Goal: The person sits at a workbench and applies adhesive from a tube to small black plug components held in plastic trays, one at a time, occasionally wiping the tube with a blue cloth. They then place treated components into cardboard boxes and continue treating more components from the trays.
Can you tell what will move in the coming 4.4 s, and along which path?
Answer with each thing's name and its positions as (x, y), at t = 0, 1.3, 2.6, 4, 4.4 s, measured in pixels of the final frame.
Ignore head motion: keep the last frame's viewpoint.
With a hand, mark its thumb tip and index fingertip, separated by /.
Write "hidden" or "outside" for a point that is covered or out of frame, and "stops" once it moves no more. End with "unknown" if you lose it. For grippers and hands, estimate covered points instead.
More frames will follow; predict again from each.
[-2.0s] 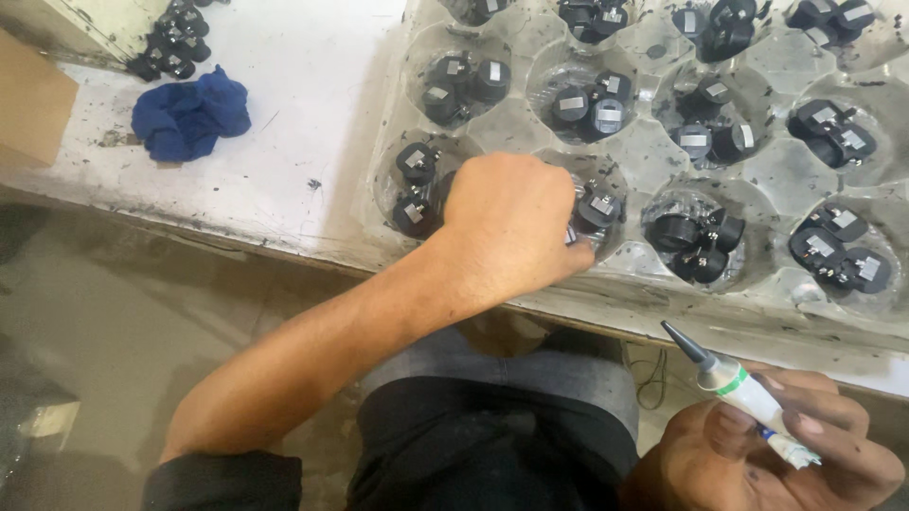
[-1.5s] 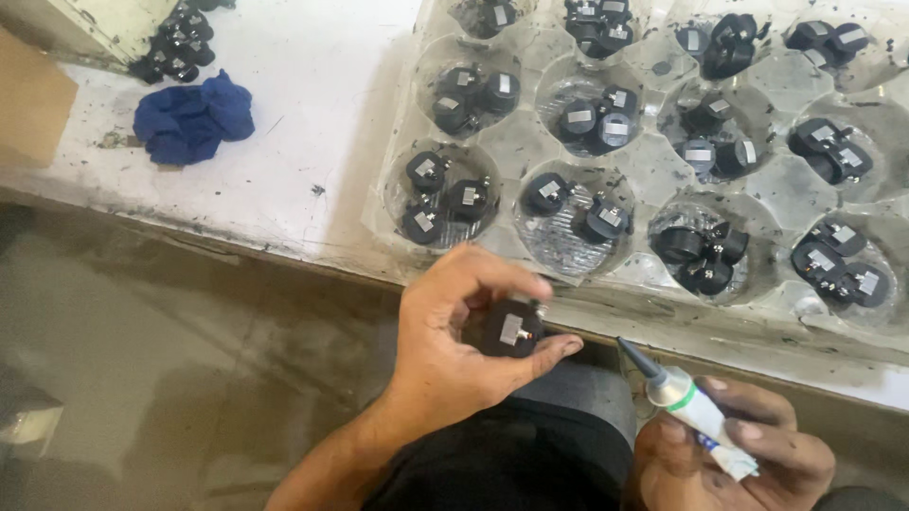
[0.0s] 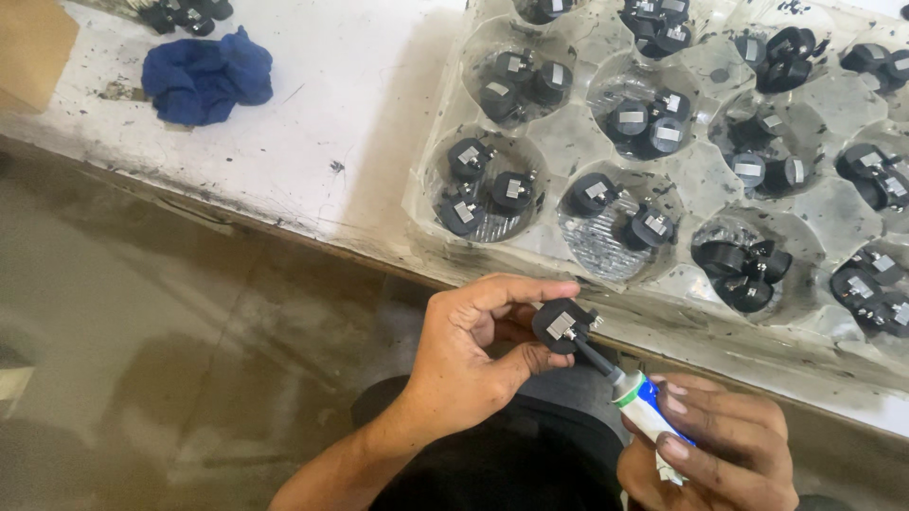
adhesive tube: (643, 407) (648, 378) (804, 437) (808, 405) (704, 383)
black plug component: (562, 325) (572, 330) (606, 259) hidden (615, 253)
black plug component: (652, 227) (652, 227) hidden (596, 218) (562, 304)
left hand: (562, 352)/(571, 288) (554, 343)/(577, 305) (588, 243)/(629, 241) (628, 258)/(647, 238) (575, 335)/(565, 265)
right hand: (617, 418)/(670, 434) (620, 383)/(685, 398) (808, 417)/(806, 424) (797, 419)/(849, 434) (691, 389)/(760, 399)

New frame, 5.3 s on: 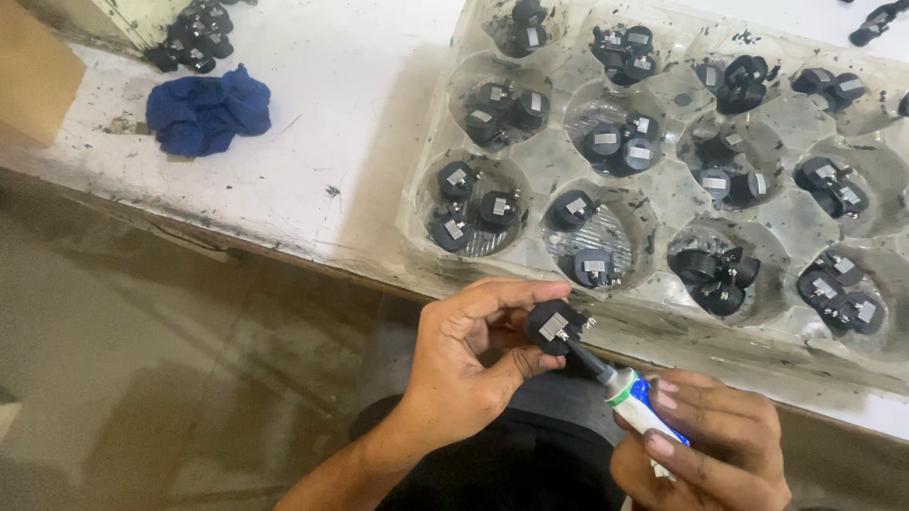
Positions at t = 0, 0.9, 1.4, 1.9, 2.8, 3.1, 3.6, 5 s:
adhesive tube: (638, 405) (675, 409) (649, 391) (649, 391) (770, 412) (744, 395) (705, 377) (640, 390)
black plug component: (554, 326) (575, 347) (572, 344) (566, 346) (626, 234) stops
black plug component: (493, 97) (493, 97) (493, 97) (493, 97) hidden hidden (535, 118) (553, 317)
left hand: (554, 356)/(559, 290) (566, 371)/(583, 313) (555, 363)/(579, 320) (552, 359)/(575, 315) (606, 173)/(591, 151) (494, 105)/(472, 74) (529, 158)/(540, 107) (553, 345)/(561, 279)
right hand: (619, 409)/(656, 434) (648, 396)/(713, 424) (634, 391)/(687, 418) (642, 409)/(692, 420) (785, 398)/(837, 435) (744, 390)/(805, 424) (689, 379)/(740, 412) (616, 400)/(669, 418)

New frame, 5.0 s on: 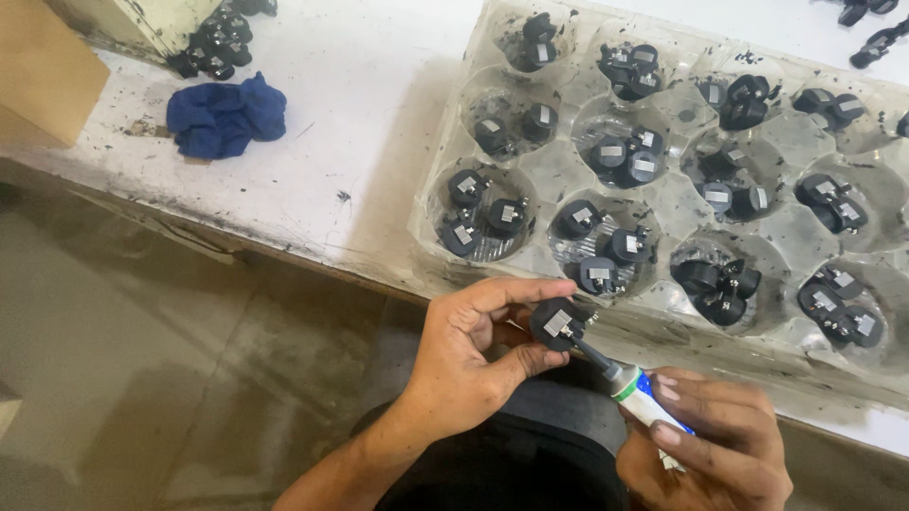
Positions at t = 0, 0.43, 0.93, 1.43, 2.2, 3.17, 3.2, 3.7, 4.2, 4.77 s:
adhesive tube: (642, 399) (640, 403) (644, 397) (643, 397) (877, 402) hidden hidden hidden hidden (628, 371)
clear plastic tray: (686, 185) (686, 185) (686, 185) (686, 185) (686, 185) (667, 202) (668, 202) (692, 200) (710, 171) (710, 171)
black plug component: (558, 324) (555, 322) (569, 350) (559, 349) (493, 88) (546, 89) stops
black plug component: (493, 133) (493, 133) (493, 133) (493, 133) (493, 133) (493, 133) (493, 133) (493, 133) (518, 122) (516, 297)
left hand: (557, 353)/(566, 288) (563, 353)/(568, 288) (561, 372)/(578, 321) (541, 361)/(567, 323) (476, 100)/(492, 66) (426, 94)/(468, 107) (426, 96)/(467, 107) (462, 89)/(503, 104) (523, 146)/(489, 129) (522, 327)/(498, 272)
right hand: (618, 409)/(670, 426) (612, 410)/(667, 434) (622, 402)/(670, 423) (617, 406)/(657, 417) (851, 415)/(880, 419) unknown

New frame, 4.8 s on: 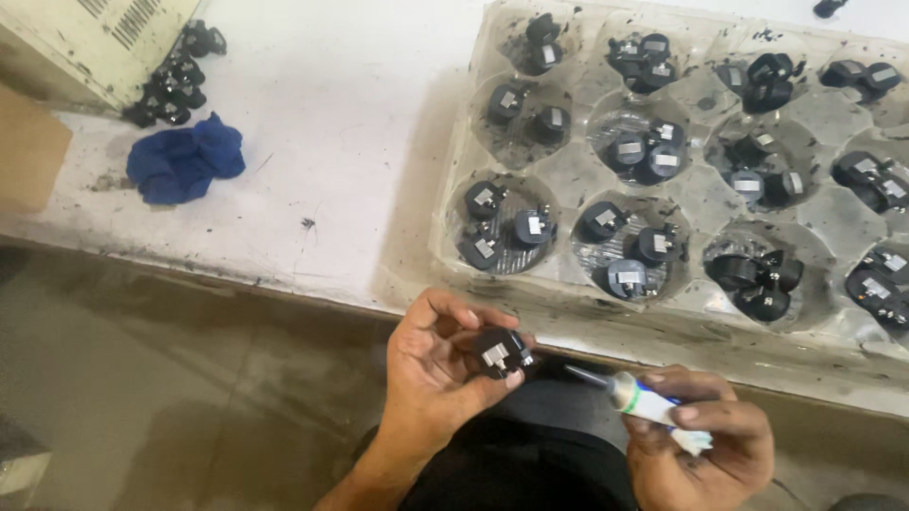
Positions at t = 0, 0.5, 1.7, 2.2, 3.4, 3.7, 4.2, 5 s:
adhesive tube: (645, 402) (601, 415) (603, 420) (620, 418) (692, 423) (648, 413) (624, 395) (667, 410)
black plug component: (498, 353) (500, 355) (507, 351) (528, 373) (519, 178) (501, 129) (503, 134) (506, 143)
black plug component: (552, 122) (552, 122) (552, 122) (552, 122) (552, 122) (552, 122) (552, 124) (556, 226)
left hand: (516, 374)/(482, 313) (512, 372)/(504, 323) (523, 381)/(517, 316) (527, 396)/(539, 343) (525, 215)/(524, 149) (516, 149)/(478, 123) (534, 134)/(516, 95) (531, 265)/(504, 239)
right hand: (641, 412)/(689, 418) (588, 429)/(629, 439) (594, 434)/(615, 444) (596, 429)/(638, 438) (673, 413)/(735, 448) (630, 415)/(695, 436) (606, 399)/(660, 410) (646, 414)/(715, 432)

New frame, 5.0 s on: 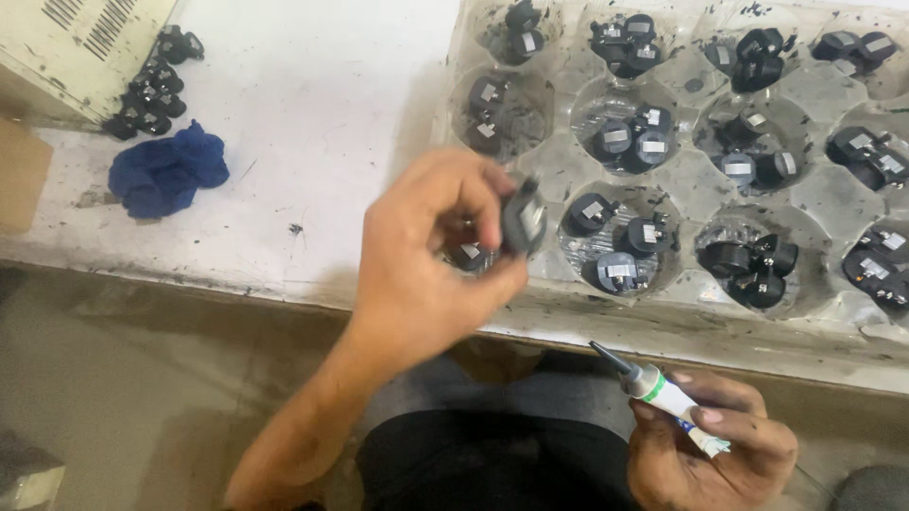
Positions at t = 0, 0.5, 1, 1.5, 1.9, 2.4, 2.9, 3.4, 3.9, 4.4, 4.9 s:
adhesive tube: (668, 397) (621, 414) (618, 419) (619, 421) (614, 420) (622, 413) (621, 412) (699, 424) (671, 414) (683, 422) (741, 436)
black plug component: (524, 223) (503, 362) (511, 359) (509, 358) (507, 356) (527, 378) (520, 376) (498, 318) (536, 89) hidden hidden
black plug component: (615, 138) (615, 138) (615, 138) (615, 138) (615, 138) (615, 138) (615, 138) (615, 138) (615, 138) (617, 137) (670, 137)
left hand: (520, 258)/(489, 233) (522, 388)/(513, 334) (528, 387)/(529, 324) (534, 388)/(530, 323) (539, 385)/(531, 325) (537, 399)/(543, 350) (524, 395)/(542, 351) (523, 335)/(512, 279) (521, 112)/(530, 73) (595, 128)/(602, 82) (617, 155)/(641, 109)
right hand: (647, 403)/(717, 418) (603, 419)/(659, 430) (603, 436)/(648, 434) (605, 433)/(652, 437) (596, 433)/(628, 439) (605, 425)/(659, 430) (608, 426)/(655, 424) (670, 408)/(744, 433) (650, 413)/(713, 436) (663, 421)/(732, 442) (719, 417)/(783, 450)

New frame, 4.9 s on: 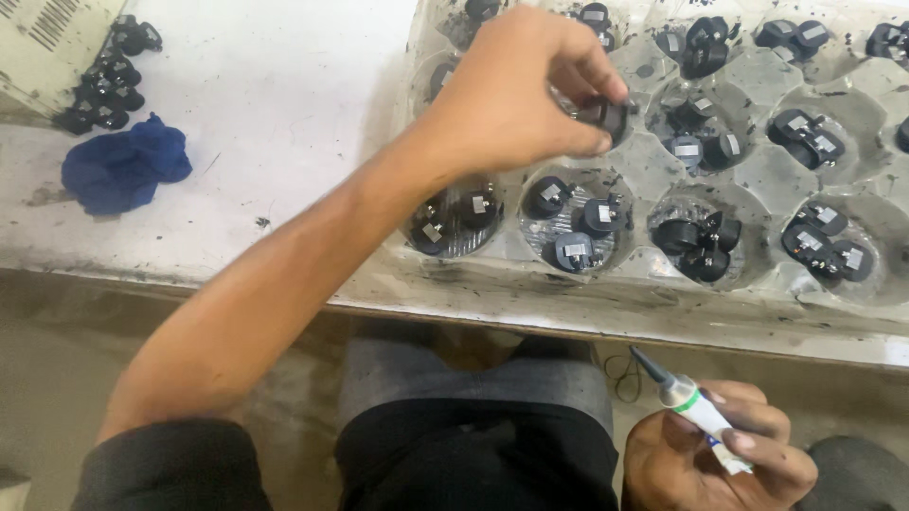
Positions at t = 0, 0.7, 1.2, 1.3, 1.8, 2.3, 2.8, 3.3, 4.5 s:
adhesive tube: (699, 410) (601, 389) (588, 388) (582, 386) (585, 392) (582, 392) (596, 383) (587, 383) (640, 385)
black plug component: (608, 119) (484, 332) (471, 336) (470, 334) (476, 338) (471, 336) (497, 354) (494, 353) (566, 98)
left hand: (576, 143)/(597, 99) (508, 357)/(506, 306) (503, 358)/(491, 304) (498, 357)/(488, 304) (500, 367)/(494, 308) (502, 366)/(491, 306) (511, 378)/(517, 325) (501, 373)/(515, 326) (541, 96)/(552, 76)
right hand: (679, 394)/(737, 421) (580, 402)/(637, 401) (572, 399)/(617, 403) (573, 392)/(610, 393) (576, 405)/(616, 403) (573, 409)/(609, 406) (580, 391)/(626, 390) (583, 369)/(622, 387) (621, 381)/(677, 399)

